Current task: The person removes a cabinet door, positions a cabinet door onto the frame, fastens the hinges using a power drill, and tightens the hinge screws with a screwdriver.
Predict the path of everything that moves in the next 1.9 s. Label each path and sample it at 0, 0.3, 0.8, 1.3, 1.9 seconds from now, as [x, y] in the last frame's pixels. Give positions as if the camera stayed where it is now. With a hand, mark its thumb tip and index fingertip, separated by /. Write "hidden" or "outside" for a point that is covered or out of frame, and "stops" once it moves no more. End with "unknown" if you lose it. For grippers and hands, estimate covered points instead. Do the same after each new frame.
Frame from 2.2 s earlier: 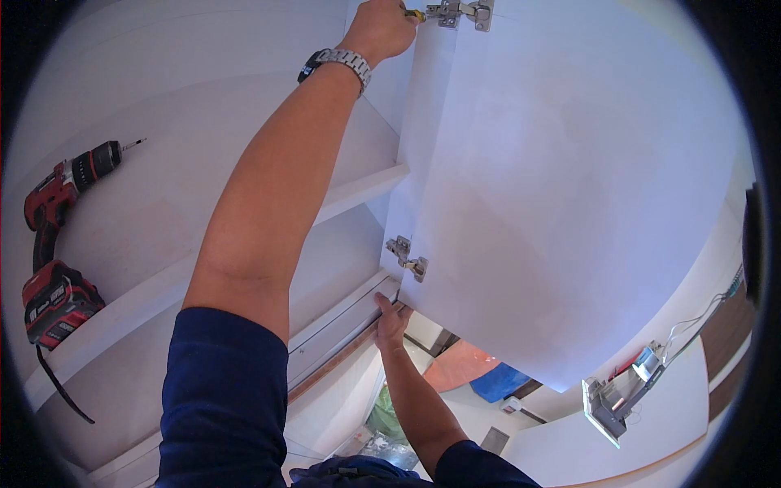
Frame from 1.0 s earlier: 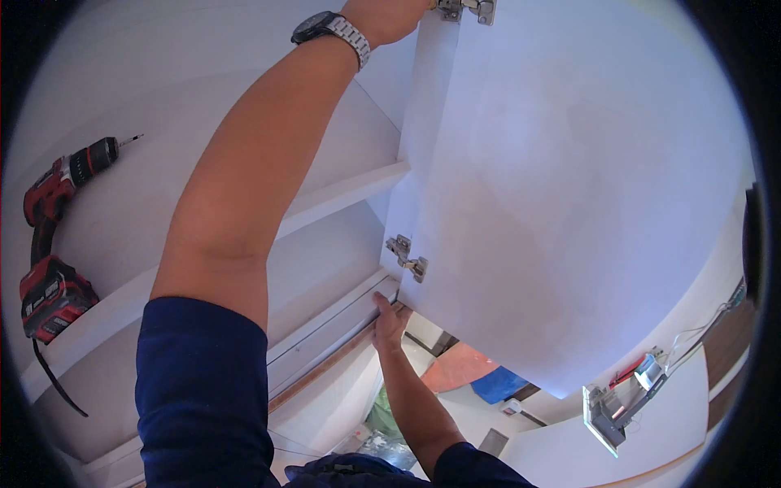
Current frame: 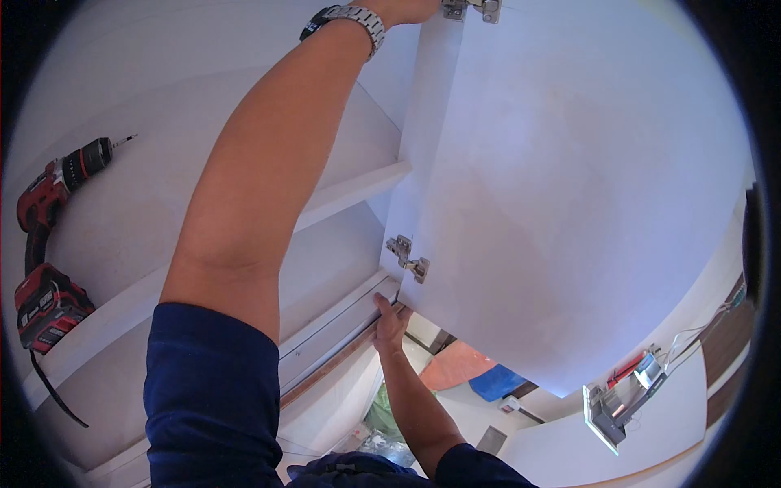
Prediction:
left hand: outside outside outside outside/[414, 3] [440, 1]/outside

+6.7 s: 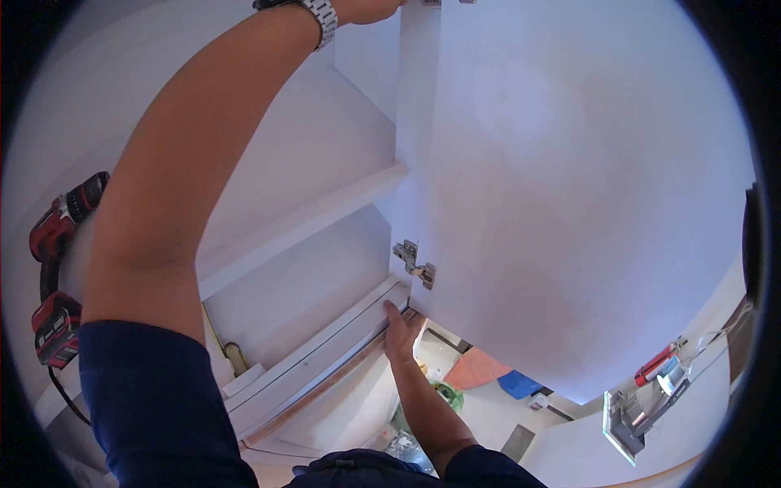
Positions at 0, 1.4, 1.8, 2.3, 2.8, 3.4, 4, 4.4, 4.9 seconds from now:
small yellow and black screwdriver: hidden hidden [379, 283] [388, 274] [389, 271] [387, 272] [387, 279] [390, 271] [393, 261]
left hand: outside [386, 133]/[364, 132] [379, 287]/[374, 292] [386, 284]/[386, 289] [391, 278]/[383, 285] [382, 285]/[385, 288] [384, 270]/[389, 277] [383, 272]/[380, 269] [389, 272]/[386, 265]
right hand: [387, 305]/[419, 293] [388, 306]/[418, 291] [386, 306]/[414, 291] [387, 305]/[410, 293] [381, 307]/[406, 290] stops

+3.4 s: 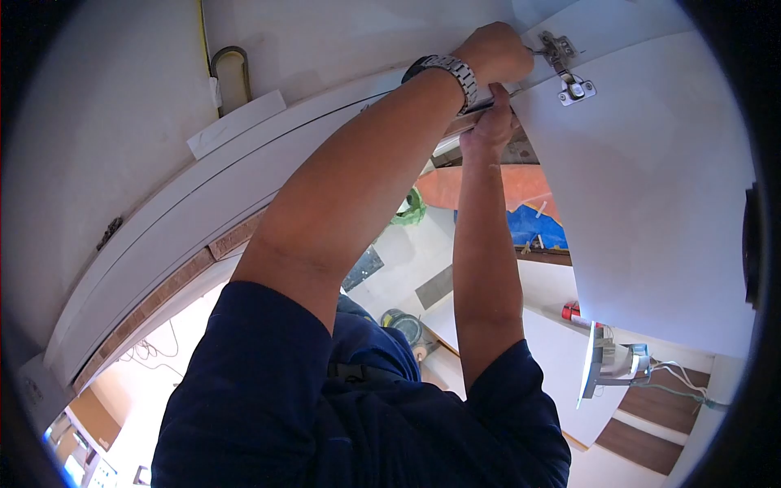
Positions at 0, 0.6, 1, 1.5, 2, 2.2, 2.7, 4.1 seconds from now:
small yellow and black screwdriver: [532, 51] [523, 57] [535, 52] [550, 46] [552, 41] [552, 48] [554, 42] [553, 48]
left hand: [519, 59]/[509, 64] [523, 46]/[529, 57] [530, 47]/[517, 41] [538, 54]/[534, 42] [539, 62]/[532, 56] [540, 54]/[535, 60] [542, 66]/[532, 53] [548, 58]/[536, 55]
right hand: [490, 83]/[510, 81] [493, 84]/[514, 80] [493, 85]/[512, 83] [501, 82]/[513, 80] [499, 83]/[523, 89] stops

